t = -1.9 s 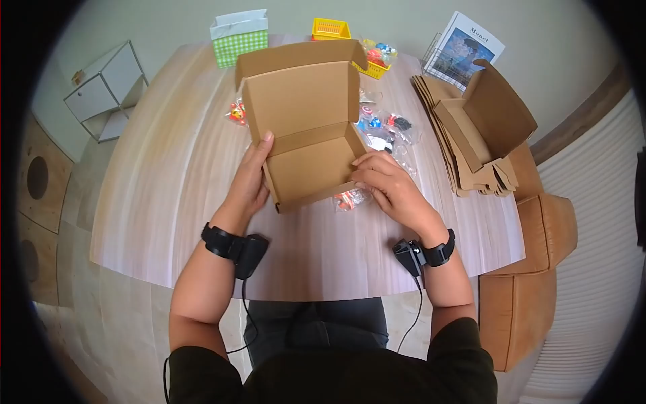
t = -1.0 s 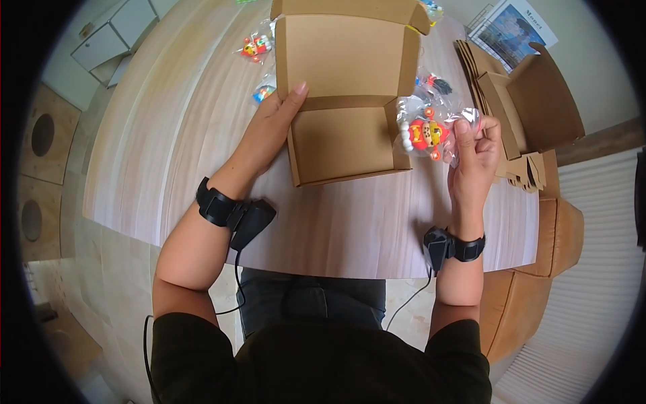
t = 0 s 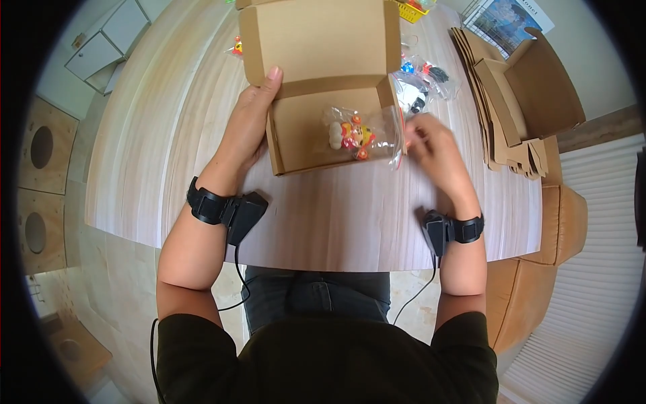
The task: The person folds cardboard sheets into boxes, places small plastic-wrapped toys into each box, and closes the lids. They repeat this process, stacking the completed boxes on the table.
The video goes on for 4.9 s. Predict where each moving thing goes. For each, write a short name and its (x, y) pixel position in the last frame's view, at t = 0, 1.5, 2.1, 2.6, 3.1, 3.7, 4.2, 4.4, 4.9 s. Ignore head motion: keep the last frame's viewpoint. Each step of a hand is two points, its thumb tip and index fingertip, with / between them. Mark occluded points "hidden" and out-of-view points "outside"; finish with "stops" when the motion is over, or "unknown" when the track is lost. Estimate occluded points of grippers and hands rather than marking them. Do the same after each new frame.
small cardboard mailer box: (331, 96) (362, 140) (361, 139) (359, 143) (363, 152) (366, 162) (363, 173) (362, 165) (375, 118)
bagged red and yellow toy: (355, 134) (376, 180) (376, 180) (376, 180) (376, 180) (376, 180) hidden hidden hidden
left hand: (277, 64)/(301, 79) (340, 126)/(334, 97) (339, 133)/(334, 96) (332, 126)/(323, 69) (320, 152)/(339, 91) (297, 139)/(322, 118) (294, 174)/(325, 144) (292, 170)/(331, 122) (338, 148)/(331, 79)
right hand: (408, 134)/(409, 126) (376, 167)/(386, 136) (385, 153)/(382, 148) (413, 137)/(413, 133) (397, 161)/(400, 125) (415, 156)/(413, 126) (406, 197)/(387, 130) (395, 182)/(389, 118) (435, 124)/(407, 122)

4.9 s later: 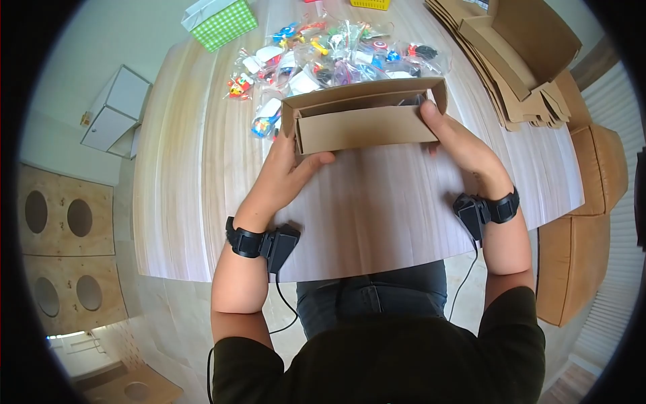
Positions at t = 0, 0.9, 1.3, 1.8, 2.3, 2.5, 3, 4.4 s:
small cardboard mailer box: (363, 119) (355, 116) (355, 115) (356, 115) (355, 119) (355, 118) (354, 126) (185, 115)
left hand: (337, 158)/(312, 97) (317, 136)/(280, 83) (317, 135)/(277, 78) (318, 138)/(280, 81) (316, 142)/(279, 84) (315, 142)/(281, 85) (313, 143)/(290, 107) (189, 147)/(174, 139)
right hand: (418, 106)/(402, 111) (428, 97)/(395, 88) (425, 100)/(403, 71) (429, 93)/(393, 82) (424, 101)/(406, 69) (424, 102)/(409, 70) (406, 149)/(396, 90) (483, 76)/(492, 59)

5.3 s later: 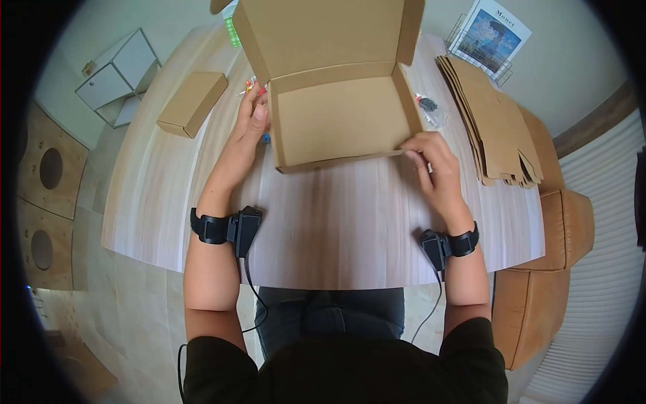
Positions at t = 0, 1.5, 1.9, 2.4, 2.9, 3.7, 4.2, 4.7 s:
large cardboard mailer box: (338, 86) (326, 139) (330, 138) (352, 154) (349, 158) (361, 200) (374, 194) (379, 142)
bagged pink toy with white label: hidden (368, 167) (376, 188) (376, 188) (376, 188) hidden hidden hidden
bagged black and white toy: (430, 132) (430, 132) (427, 132) (412, 135) (371, 163) hidden hidden hidden
left hand: (258, 102)/(262, 86) (265, 104)/(267, 108) (273, 109)/(274, 111) (298, 125)/(296, 128) (273, 138)/(278, 96) (279, 205)/(301, 164) (297, 207)/(319, 142) (290, 119)/(302, 131)
right hand: (412, 151)/(409, 145) (391, 177)/(375, 155) (421, 146)/(421, 134) (412, 164)/(408, 158) (446, 133)/(451, 115) (406, 181)/(399, 149) (424, 152)/(397, 136) (494, 141)/(421, 106)

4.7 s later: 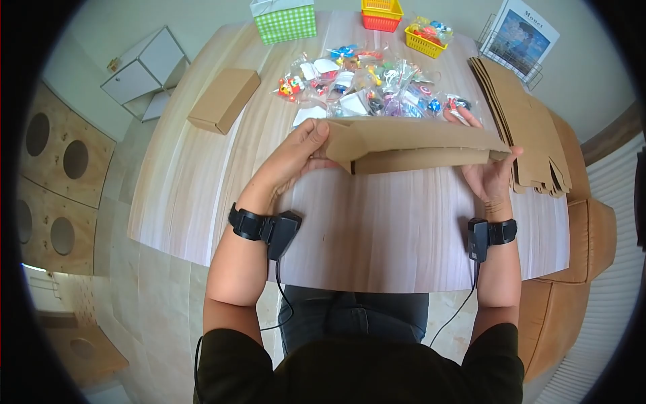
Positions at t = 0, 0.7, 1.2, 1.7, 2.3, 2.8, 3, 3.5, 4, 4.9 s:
large cardboard mailer box: (414, 144) (404, 126) (397, 127) (402, 127) (393, 131) (392, 127) (390, 127) (395, 125) (397, 138) (233, 54)
left hand: (328, 119)/(339, 132) (301, 109)/(305, 89) (333, 127)/(318, 95) (331, 129)/(305, 97) (333, 133)/(316, 95) (331, 138)/(320, 91) (334, 134)/(292, 71) (337, 134)/(321, 70) (335, 143)/(326, 107) (208, 103)/(183, 88)
right hand: (528, 150)/(457, 110) (448, 152)/(456, 123) (442, 155)/(455, 121) (457, 145)/(487, 110) (459, 142)/(474, 118) (461, 143)/(477, 120) (462, 142)/(477, 120) (464, 139)/(477, 120) (456, 146)/(484, 108) (456, 147)/(461, 123)

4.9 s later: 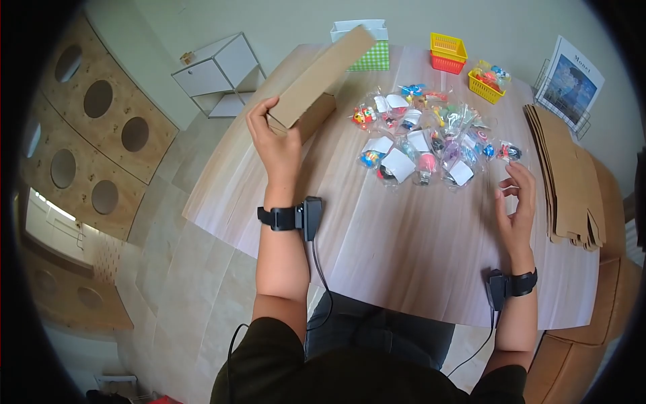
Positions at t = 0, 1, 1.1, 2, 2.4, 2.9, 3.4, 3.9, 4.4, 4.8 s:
large cardboard mailer box: (319, 79) (299, 94) (298, 89) (306, 68) (299, 71) stops
cardboard sheet that folds into a tall box: (567, 177) (567, 177) (567, 177) (567, 177) (574, 181) (574, 176) (491, 121) (465, 137) (451, 110) (452, 91)
left hand: (292, 117)/(272, 98) (286, 121)/(293, 95) (284, 113)/(292, 89) (288, 93)/(295, 66) (392, 118)/(395, 89) (422, 186)/(426, 164) (428, 176)/(437, 156) (400, 144)/(411, 141) (403, 153)/(402, 136) (408, 152)/(420, 151)
right hand: (501, 190)/(506, 168) (479, 207)/(481, 196) (477, 207)/(480, 197) (494, 196)/(497, 187) (550, 214)/(568, 205) (567, 200)/(573, 198) (569, 191)/(568, 172) (503, 223)/(503, 220) (524, 189)/(552, 158) (525, 183)/(539, 164)

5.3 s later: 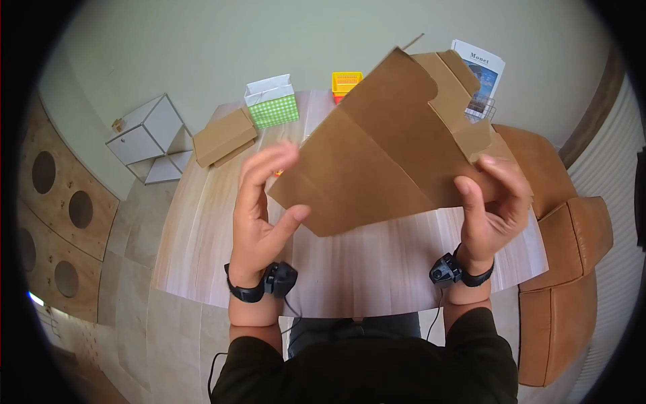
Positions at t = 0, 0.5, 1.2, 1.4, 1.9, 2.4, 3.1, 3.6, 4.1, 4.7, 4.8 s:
cardboard sheet that folds into a tall box: (389, 151) (258, 202) (302, 172) (307, 171) (308, 178) (317, 187) (316, 208) (322, 216) (326, 208) (333, 145) (331, 120)
left hand: (311, 207)/(292, 153) (256, 205)/(253, 187) (284, 161)/(270, 137) (294, 189)/(283, 155) (300, 214)/(300, 149) (312, 227)/(319, 178) (295, 217)/(291, 193) (314, 219)/(312, 176) (318, 220)/(302, 174) (317, 209)/(296, 162) (315, 188)/(295, 159)
right hand: (451, 180)/(482, 158) (341, 251)/(371, 151) (362, 176)/(379, 140) (361, 208)/(366, 158) (351, 250)/(340, 196) (351, 185)/(344, 148) (346, 210)/(342, 183) (348, 220)/(342, 176) (361, 205)/(381, 177) (399, 189)/(424, 148) (399, 175)/(409, 151)

